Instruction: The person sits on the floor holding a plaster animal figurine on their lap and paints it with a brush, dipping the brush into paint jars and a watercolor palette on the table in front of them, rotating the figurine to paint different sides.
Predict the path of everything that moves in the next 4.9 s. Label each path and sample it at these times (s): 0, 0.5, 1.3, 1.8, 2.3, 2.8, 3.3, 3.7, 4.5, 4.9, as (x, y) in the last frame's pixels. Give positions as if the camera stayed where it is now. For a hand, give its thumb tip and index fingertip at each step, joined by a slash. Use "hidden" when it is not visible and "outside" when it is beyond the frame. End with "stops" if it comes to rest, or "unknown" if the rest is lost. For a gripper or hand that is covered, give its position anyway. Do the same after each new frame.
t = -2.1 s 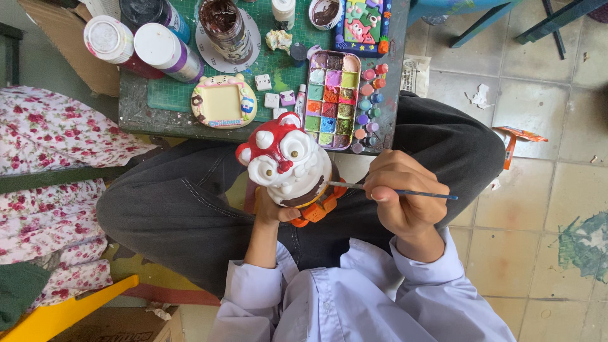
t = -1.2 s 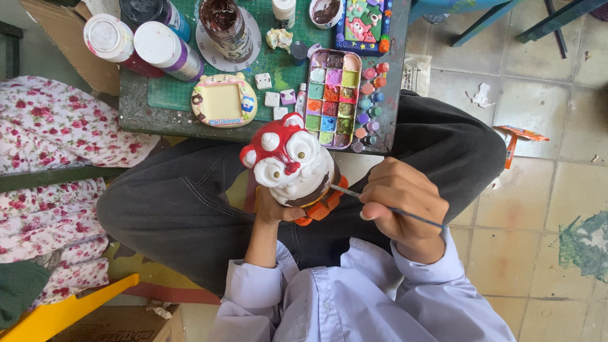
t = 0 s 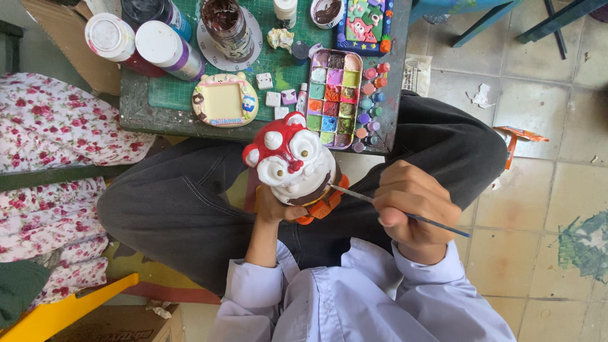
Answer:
red and white plaster lion figurine: (296, 168) (298, 166) (297, 166) (289, 161) (288, 159) (294, 154) (302, 155) (299, 155) (294, 153) (293, 155)
thin blue-handled paintbrush: (398, 210) (377, 212) (386, 204) (385, 199) (381, 197) (384, 135) (367, 126) (363, 127) (360, 142) (356, 143)
left hand: (303, 210)/(289, 159) (304, 208)/(289, 154) (305, 207)/(289, 153) (292, 201)/(287, 146) (291, 199)/(285, 141) (301, 198)/(292, 141) (322, 200)/(302, 141) (324, 187)/(271, 134) (322, 206)/(257, 132) (326, 203)/(247, 138)
right hand: (376, 222)/(380, 197) (349, 219)/(363, 198) (356, 204)/(369, 192) (384, 196)/(375, 187) (365, 195)/(363, 186) (398, 151)/(381, 135) (378, 142)/(362, 122) (370, 140)/(356, 119) (361, 160)/(354, 136) (358, 164)/(353, 140)

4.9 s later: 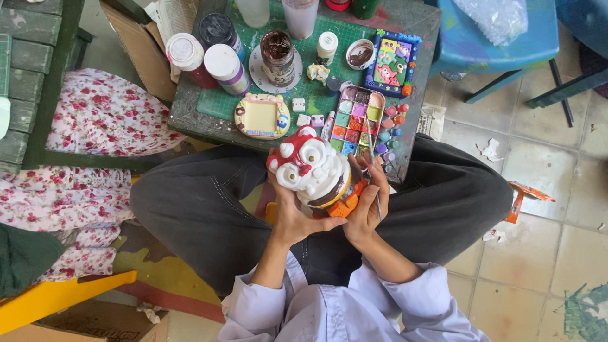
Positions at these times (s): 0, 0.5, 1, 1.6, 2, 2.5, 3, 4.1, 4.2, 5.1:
red and white plaster lion figurine: (315, 172) (310, 180) (311, 178) (313, 188) (312, 181) (308, 177) (307, 177) (304, 173) stops
thin blue-handled paintbrush: (373, 169) (374, 174) (442, 197) (437, 224) (437, 213) (396, 212) (377, 224) (384, 212) (376, 221) (383, 207)
left hand: (340, 219)/(276, 152) (333, 229)/(286, 157) (331, 222)/(275, 148) (312, 237)/(298, 165) (328, 225)/(282, 146) (326, 220)/(276, 148) (325, 222)/(273, 148) stops
right hand: (373, 189)/(371, 167) (374, 200)/(374, 178) (454, 208)/(438, 187) (453, 234)/(434, 220) (448, 213)/(432, 207) (390, 204)/(384, 203) (368, 216)/(365, 212) (372, 205)/(371, 203) (368, 209)/(367, 206) (370, 201)/(368, 201)

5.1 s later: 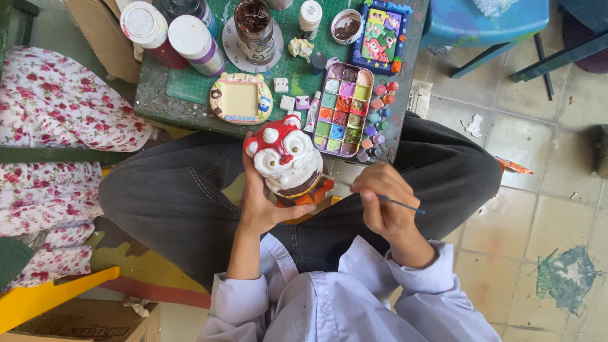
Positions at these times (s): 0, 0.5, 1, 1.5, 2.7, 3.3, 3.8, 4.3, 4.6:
red and white plaster lion figurine: (288, 161) (286, 161) (288, 160) (287, 160) (279, 162) (271, 163) stops
thin blue-handled paintbrush: (373, 194) (367, 199) (361, 209) (370, 196) (396, 104) (359, 83) (352, 26) hidden hidden
left hand: (311, 207)/(251, 133) (311, 207)/(249, 133) (312, 207)/(251, 133) (311, 205)/(252, 132) (302, 205)/(242, 136) (294, 204)/(235, 138) (295, 202)/(243, 136) (293, 203)/(238, 140) (294, 204)/(238, 140)
right hand: (360, 188)/(358, 188) (354, 188)/(354, 189) (349, 197)/(350, 194) (357, 188)/(356, 188) (388, 99)/(382, 97) (352, 77)/(351, 79) (357, 20)/(347, 20) (253, 6)/(270, 10) outside

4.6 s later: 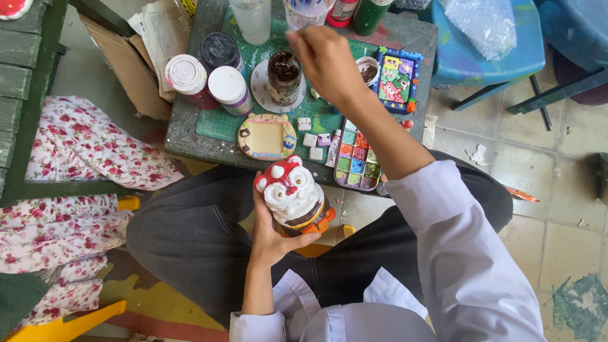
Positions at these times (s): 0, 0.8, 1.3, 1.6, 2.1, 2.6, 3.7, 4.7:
thin blue-handled paintbrush: hidden (421, 184) (411, 220) (400, 233) (404, 219) (394, 248) (398, 233) (391, 233)
left hand: (315, 237)/(259, 173) (323, 245)/(262, 182) (322, 252)/(281, 187) (319, 251)/(282, 189) (320, 254)/(285, 189) (321, 252)/(279, 187) (327, 245)/(262, 179) (326, 244)/(259, 178)
right hand: (291, 35)/(299, 44) (434, 173)/(419, 180) (417, 219)/(405, 212) (406, 234)/(394, 223) (406, 222)/(396, 215) (393, 252)/(383, 238) (383, 234)/(383, 225) (379, 230)/(380, 223)

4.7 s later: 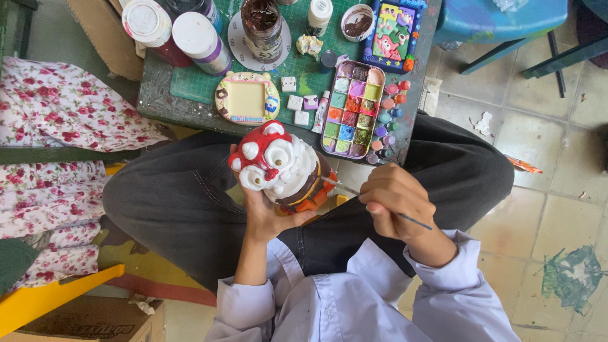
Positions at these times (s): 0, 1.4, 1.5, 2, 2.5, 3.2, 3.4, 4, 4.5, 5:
red and white plaster lion figurine: (281, 168) (280, 191) (280, 192) (278, 192) (277, 194) (278, 193) (277, 194) (280, 192) (281, 188) (283, 188)
thin blue-handled paintbrush: (375, 202) (414, 182) (400, 190) (388, 228) (392, 219) (393, 204) (390, 212) (378, 197) (399, 212) (384, 239)
left hand: (310, 214)/(241, 144) (293, 247)/(274, 166) (290, 249)/(280, 170) (283, 250)/(257, 168) (280, 251)/(261, 169) (282, 253)/(263, 168) (283, 253)/(269, 172) (290, 251)/(284, 174) (292, 246)/(265, 163) (296, 241)/(258, 155)
right hand: (363, 200)/(365, 193) (411, 177)/(398, 173) (403, 185)/(394, 181) (386, 232)/(377, 219) (396, 217)/(382, 210) (396, 205)/(384, 197) (390, 217)/(380, 206) (393, 195)/(376, 191) (409, 220)/(393, 203) (375, 254)/(374, 226)

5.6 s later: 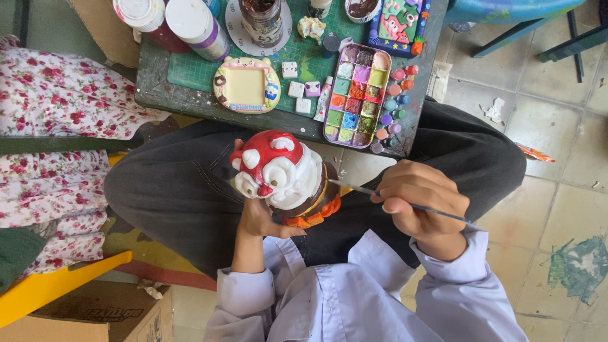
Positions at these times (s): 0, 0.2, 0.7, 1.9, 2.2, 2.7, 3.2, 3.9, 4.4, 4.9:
thin blue-handled paintbrush: (400, 201) (391, 221) (404, 205) (407, 190) (393, 198) (387, 208) (398, 185) (389, 198) (386, 206) (390, 207)
left hand: (301, 235)/(265, 147) (296, 234)/(247, 147) (309, 237)/(278, 153) (313, 234)/(259, 155) (312, 234)/(256, 154) stops
right hand: (383, 207)/(387, 191) (376, 228)/(378, 208) (385, 205)/(390, 192) (403, 188)/(397, 179) (379, 203)/(378, 188) (371, 218)/(373, 202) (394, 181)/(389, 180) (381, 190)/(381, 186) (376, 202)/(378, 194) (374, 206)/(377, 197)

